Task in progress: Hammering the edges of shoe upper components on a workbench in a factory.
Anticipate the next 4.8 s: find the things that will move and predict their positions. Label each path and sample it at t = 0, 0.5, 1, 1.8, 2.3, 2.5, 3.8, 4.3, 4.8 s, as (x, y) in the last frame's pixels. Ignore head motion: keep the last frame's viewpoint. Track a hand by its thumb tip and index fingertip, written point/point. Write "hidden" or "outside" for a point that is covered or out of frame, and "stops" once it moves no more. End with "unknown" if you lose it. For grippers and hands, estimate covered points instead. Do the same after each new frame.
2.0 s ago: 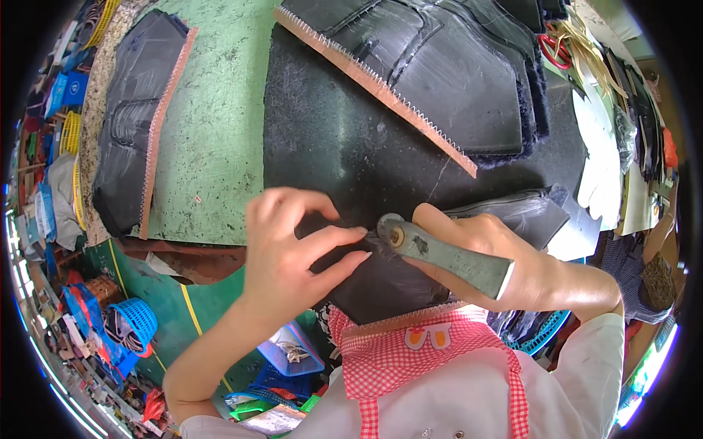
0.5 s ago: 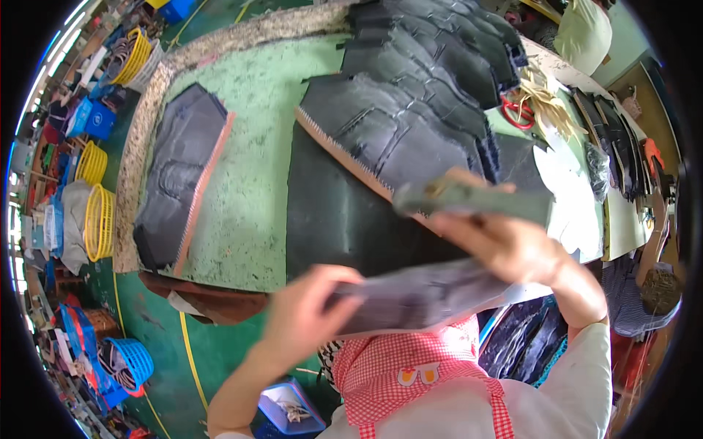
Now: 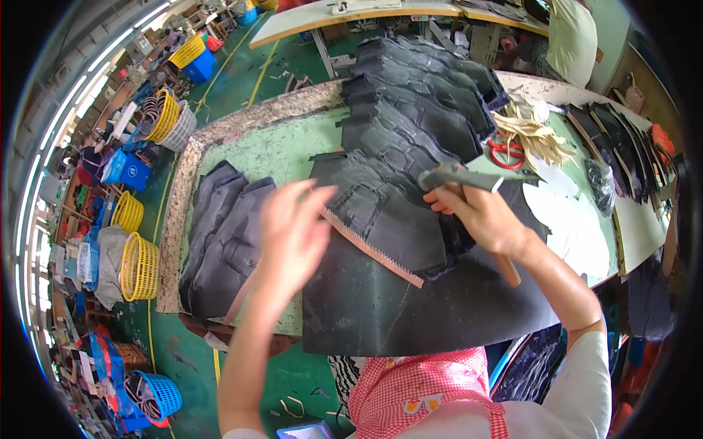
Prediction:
metal hammer with wooden handle: (467, 184) (456, 194) (464, 196) (468, 305) (442, 304) (434, 325) (414, 322) (398, 346) (387, 357)
black shoe upper with tan trim: (379, 214) (387, 237) (351, 360) (375, 353) (375, 352) (376, 355) (374, 362) (365, 366) (368, 371)
left hand: (318, 230)/(322, 194) (396, 267)/(386, 254) (356, 336)/(350, 321) (389, 310)/(393, 301) (378, 317)/(382, 306) (378, 317)/(379, 309) (357, 343)/(360, 335) (344, 341)/(347, 337) (347, 351)/(348, 343)
right hand: (440, 194)/(437, 192) (436, 199)/(435, 196) (440, 206)/(448, 200) (444, 319)/(443, 298) (435, 315)/(426, 295) (430, 320)/(423, 302) (406, 332)/(404, 312) (399, 346)/(389, 326) (386, 352)/(380, 336)

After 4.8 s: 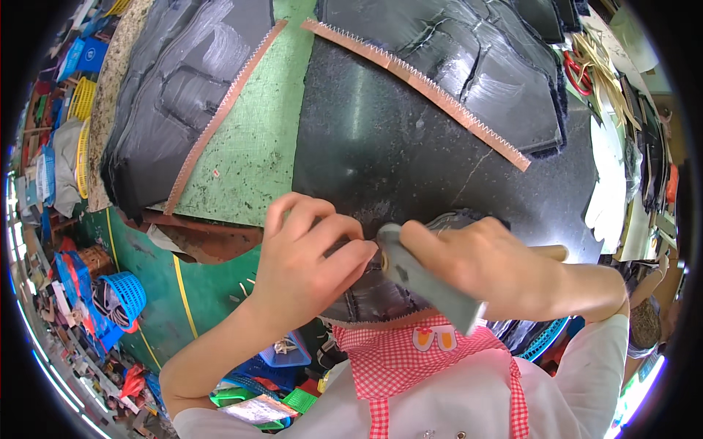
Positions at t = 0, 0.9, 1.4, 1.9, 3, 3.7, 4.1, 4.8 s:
metal hammer with wooden handle: (431, 283) (526, 252) (499, 250) (495, 243) (448, 287) (508, 239) (501, 231) (483, 249)
black shoe upper with tan trim: (379, 288) (440, 269) (439, 270) (436, 266) (429, 273) (459, 256) (456, 260) (452, 263)
left hand: (356, 257)/(362, 247) (422, 236)/(432, 227) (403, 239)/(421, 227) (400, 241)/(411, 230) (379, 254)/(385, 238) (406, 227)/(419, 206) (399, 238)/(408, 229) (380, 239)/(386, 230)
right hand: (426, 272)/(427, 247) (502, 248)/(505, 209) (486, 247)/(484, 221) (477, 239)/(479, 213) (451, 264)/(455, 245) (481, 251)/(489, 226) (480, 253)/(476, 212) (460, 258)/(464, 223)

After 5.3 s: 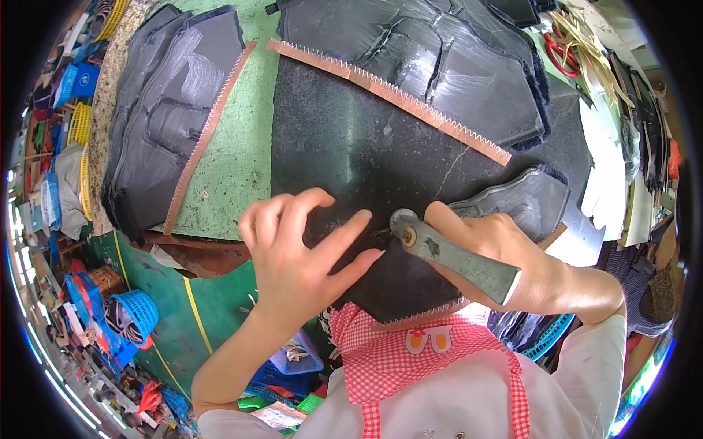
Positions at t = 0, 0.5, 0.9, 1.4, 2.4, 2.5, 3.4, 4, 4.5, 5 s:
metal hammer with wooden handle: (454, 257) (464, 259) (440, 253) (420, 258) (523, 39) (524, 38) (499, 254) (529, 243) (491, 257) (490, 220)
black shoe upper with tan trim: (439, 263) (441, 264) (437, 269) (436, 260) (167, 119) stops
black shoe upper with tan trim: (412, 59) (412, 59) (412, 59) (412, 59) (413, 65) (416, 59) (391, 269) (390, 275) (387, 290) (381, 283)
left hand: (352, 248)/(359, 229) (371, 254)/(371, 251) (375, 260)/(379, 255) (376, 254)/(367, 240) (438, 44)/(444, 16) (442, 45)/(444, 23) (400, 231)/(417, 198) (414, 216)/(424, 208) (403, 226)/(416, 217) (391, 242)/(397, 222)
right hand: (435, 273)/(437, 233) (444, 263)/(440, 224) (431, 246)/(432, 223) (431, 251)/(428, 228) (502, 37)/(490, 33) (500, 33)/(487, 34) (492, 256)/(496, 234) (496, 244)/(503, 216) (476, 247)/(481, 220) (479, 249)/(473, 209)

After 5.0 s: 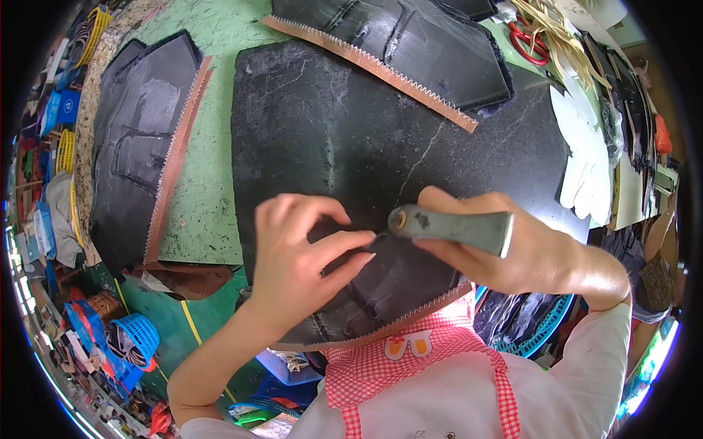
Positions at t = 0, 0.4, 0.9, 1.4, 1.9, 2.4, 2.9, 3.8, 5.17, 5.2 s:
metal hammer with wooden handle: (453, 228) (444, 260) (417, 257) (396, 277) (377, 305) (417, 259) (497, 215) (443, 266) (405, 273) (406, 281)
black shoe upper with tan trim: (351, 296) (352, 304) (342, 300) (337, 306) (333, 312) (348, 298) (413, 267) (403, 286) (389, 296) (388, 293)
left hand: (358, 256)/(360, 237) (359, 258)/(362, 254) (329, 271)/(334, 262) (317, 275)/(315, 266) (309, 273)/(306, 265) (322, 272)/(315, 265) (376, 237)/(381, 224) (352, 253)/(358, 247) (318, 281)/(319, 270) (320, 280)/(321, 271)
right hand: (444, 258)/(433, 218) (420, 263)/(419, 231) (411, 261)/(406, 239) (392, 276)/(384, 251) (378, 291)/(372, 268) (389, 271)/(391, 244) (459, 234)/(456, 207) (425, 258)/(420, 233) (401, 277)/(392, 257) (398, 279)/(390, 259)

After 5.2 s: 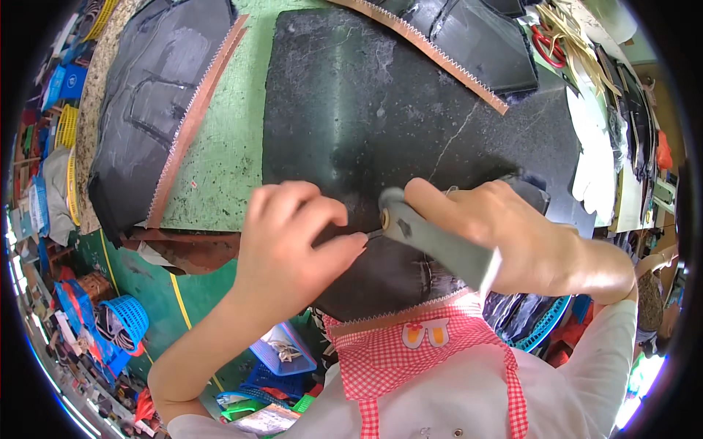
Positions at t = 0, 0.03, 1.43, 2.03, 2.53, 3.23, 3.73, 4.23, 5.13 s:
metal hammer with wooden handle: (439, 243) (441, 250) (410, 268) (396, 285) (457, 145) (511, 23) (529, 39) (569, 48) (495, 204)
black shoe upper with tan trim: (417, 269) (417, 266) (404, 274) (401, 276) (418, 242) (165, 102) stops
black shoe upper with tan trim: (439, 22) (439, 22) (439, 22) (439, 22) (439, 22) (448, 24) (502, 62) (371, 269) (375, 265)
left hand: (342, 251)/(346, 238) (345, 250)/(349, 239) (330, 257)/(331, 250) (336, 263)/(336, 253) (339, 253)/(324, 216) (402, 24)/outside (509, 78)/(503, 50) (412, 235)/(408, 193) (398, 190)/(413, 179)
right hand: (434, 247)/(429, 224) (432, 249)/(427, 226) (402, 281)/(394, 240) (389, 273)/(392, 244) (424, 169)/(420, 151) (474, 25)/(483, 6) (500, 45)/(508, 33) (545, 44)/(551, 39) (485, 213)/(484, 172)

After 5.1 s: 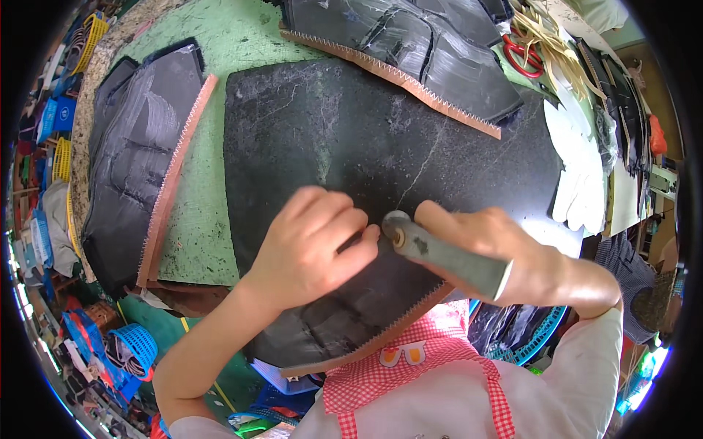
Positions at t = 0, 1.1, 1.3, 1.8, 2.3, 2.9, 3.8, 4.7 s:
metal hammer with wooden handle: (447, 257) (436, 253) (449, 252) (459, 236) (410, 294) (393, 300) (361, 330) (471, 252)
black shoe upper with tan trim: (341, 313) (350, 318) (348, 319) (352, 315) (345, 323) (337, 328) (330, 326) (401, 295)
left hand: (356, 244)/(368, 234) (347, 270)/(351, 260) (348, 270)/(349, 263) (350, 270)/(351, 262) (342, 275)/(346, 264) (322, 291)/(327, 283) (296, 299)/(295, 291) (371, 262)/(375, 249)
right hand: (438, 265)/(433, 227) (415, 273)/(410, 241) (405, 259)/(408, 233) (406, 256)/(408, 225) (404, 283)/(403, 255) (393, 295)/(386, 272) (358, 314)/(355, 295) (448, 274)/(449, 247)

